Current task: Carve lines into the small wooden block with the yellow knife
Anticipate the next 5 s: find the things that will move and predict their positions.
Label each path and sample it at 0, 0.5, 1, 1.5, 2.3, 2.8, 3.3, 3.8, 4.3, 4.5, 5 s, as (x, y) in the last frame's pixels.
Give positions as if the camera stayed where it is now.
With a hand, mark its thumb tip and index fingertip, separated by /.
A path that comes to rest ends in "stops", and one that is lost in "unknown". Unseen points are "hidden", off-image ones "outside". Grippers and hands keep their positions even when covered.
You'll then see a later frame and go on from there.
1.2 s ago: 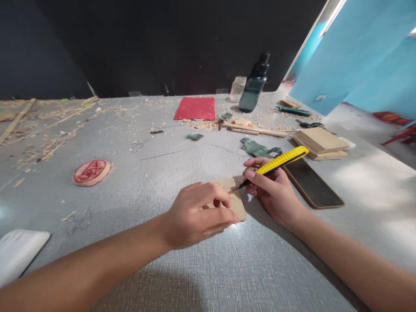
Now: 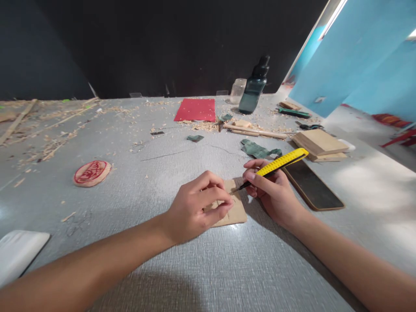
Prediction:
left hand: (229, 205)/(231, 205) (227, 209)/(229, 211) (231, 216)/(231, 218) (238, 223)/(235, 229) (230, 207)/(231, 207) (222, 191)/(224, 191) stops

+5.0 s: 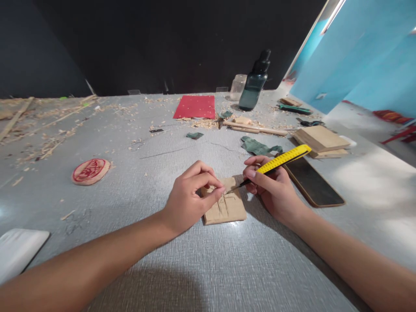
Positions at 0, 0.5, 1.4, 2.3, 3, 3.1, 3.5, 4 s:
left hand: (221, 189)/(222, 190) (221, 189)/(221, 191) (221, 191)/(222, 194) (223, 191)/(222, 193) (220, 190)/(227, 189) (220, 190)/(228, 189) (223, 194)/(235, 193) (222, 193)/(230, 187)

